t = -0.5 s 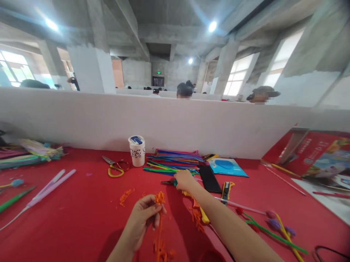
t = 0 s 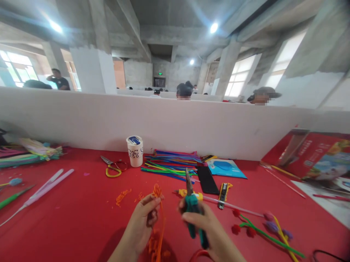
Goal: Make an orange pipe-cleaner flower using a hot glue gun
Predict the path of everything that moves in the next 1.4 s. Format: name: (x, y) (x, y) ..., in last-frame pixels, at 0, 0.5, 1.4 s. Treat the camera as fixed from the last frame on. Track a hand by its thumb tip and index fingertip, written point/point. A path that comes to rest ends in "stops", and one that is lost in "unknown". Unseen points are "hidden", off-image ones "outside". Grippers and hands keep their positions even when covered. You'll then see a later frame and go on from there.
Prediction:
orange pipe-cleaner flower: (157, 196) (175, 189) (178, 209)
left hand: (161, 199)/(158, 201) (179, 194)/(174, 196) (188, 216)/(180, 217)
right hand: (184, 211)/(182, 205) (181, 204)/(181, 206) (181, 222)/(178, 220)

